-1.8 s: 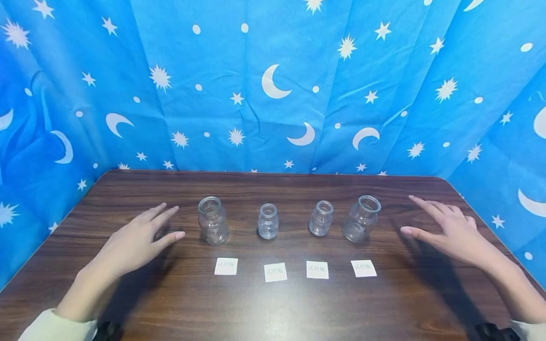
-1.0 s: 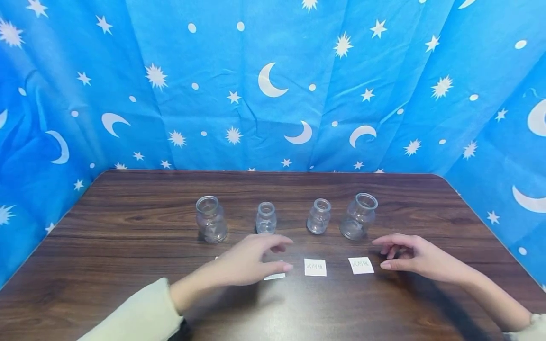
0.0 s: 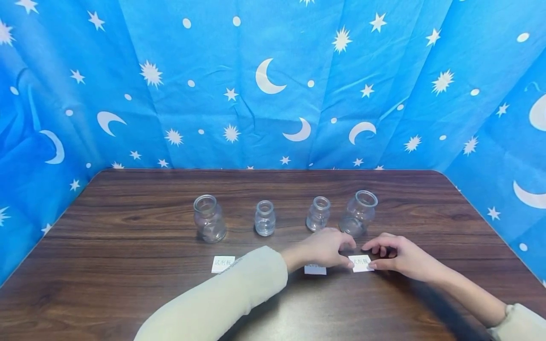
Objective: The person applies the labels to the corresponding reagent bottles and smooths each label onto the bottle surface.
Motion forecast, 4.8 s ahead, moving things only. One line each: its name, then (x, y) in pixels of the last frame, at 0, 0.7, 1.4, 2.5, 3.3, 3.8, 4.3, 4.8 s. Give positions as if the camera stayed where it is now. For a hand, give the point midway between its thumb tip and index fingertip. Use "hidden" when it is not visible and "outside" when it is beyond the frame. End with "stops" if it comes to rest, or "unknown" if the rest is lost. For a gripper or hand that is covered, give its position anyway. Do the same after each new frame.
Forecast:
white handwritten label: (360, 263) (360, 262) (360, 262) (361, 263) (366, 265) (368, 257) stops
right hand: (370, 257) (370, 260) (370, 261) (370, 259) (377, 262) (381, 254) stops

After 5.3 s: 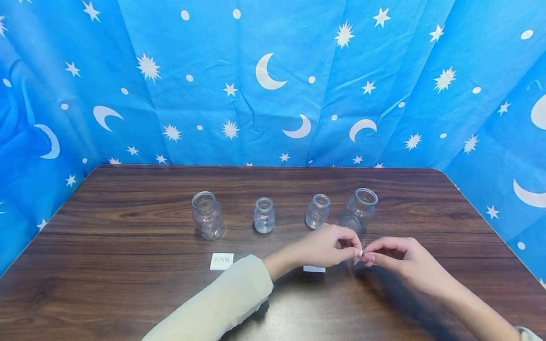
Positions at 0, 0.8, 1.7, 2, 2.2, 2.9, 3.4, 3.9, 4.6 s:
white handwritten label: (358, 256) (359, 259) (363, 251) (370, 253) (375, 256) (380, 252) (375, 249) (368, 241) (364, 239)
glossy label backing paper: hidden hidden (355, 250) (352, 248) (350, 248) (358, 254) (363, 259) stops
left hand: (361, 255) (363, 257) (353, 248) (345, 244) (340, 245) (352, 256) (350, 251) (363, 244) (365, 242)
right hand: (369, 254) (368, 255) (376, 253) (384, 255) (393, 259) (397, 254) (394, 250) (384, 242) (371, 238)

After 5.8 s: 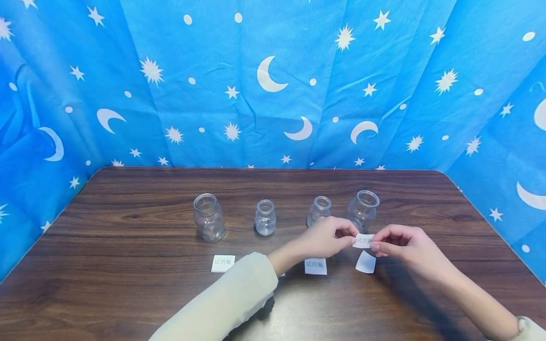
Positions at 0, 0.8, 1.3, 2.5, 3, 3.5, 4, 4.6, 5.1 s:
white handwritten label: (363, 242) (365, 240) (366, 236) (365, 231) stops
left hand: (359, 240) (359, 238) (360, 234) (353, 220) (354, 217) stops
right hand: (375, 245) (375, 243) (376, 241) (376, 235) (374, 234) (374, 231) stops

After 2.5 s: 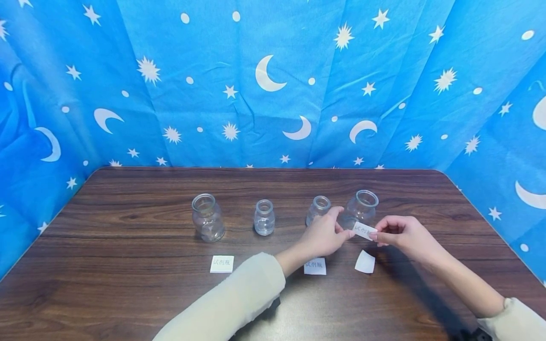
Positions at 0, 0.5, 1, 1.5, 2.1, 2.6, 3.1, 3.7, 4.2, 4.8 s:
right hand: (376, 235) (374, 234) (373, 231) (373, 229) (374, 229) (375, 228) (375, 227) stops

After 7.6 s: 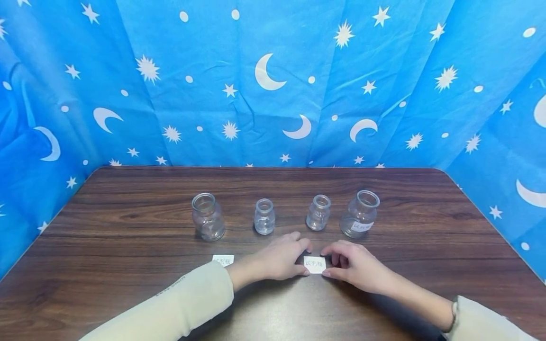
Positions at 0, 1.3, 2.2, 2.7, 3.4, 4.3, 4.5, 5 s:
white handwritten label: (315, 264) (316, 266) (324, 258) (323, 258) (322, 258) (315, 261) (317, 262) (329, 257)
left hand: (313, 262) (312, 266) (317, 252) (314, 249) (313, 250) (321, 257) (322, 258) (307, 251)

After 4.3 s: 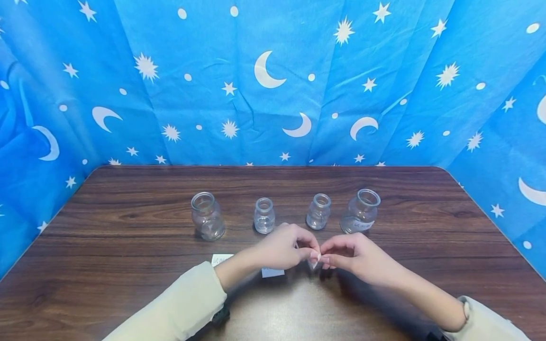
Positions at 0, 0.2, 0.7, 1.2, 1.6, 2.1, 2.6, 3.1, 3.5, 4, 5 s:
white handwritten label: (315, 260) (317, 261) (329, 257) (337, 252) (332, 245) (324, 242) (321, 241) (323, 237) (322, 230) (319, 229) (317, 226)
glossy label backing paper: hidden hidden (314, 255) (315, 264) (321, 267) stops
left hand: (321, 257) (322, 257) (307, 250) (306, 255) (319, 247) (325, 249) (319, 241) (318, 237) (317, 230) (314, 227) (311, 217)
right hand: (322, 257) (324, 259) (342, 258) (355, 256) (348, 250) (331, 247) (330, 243) (335, 240) (333, 237) (331, 234) (330, 232)

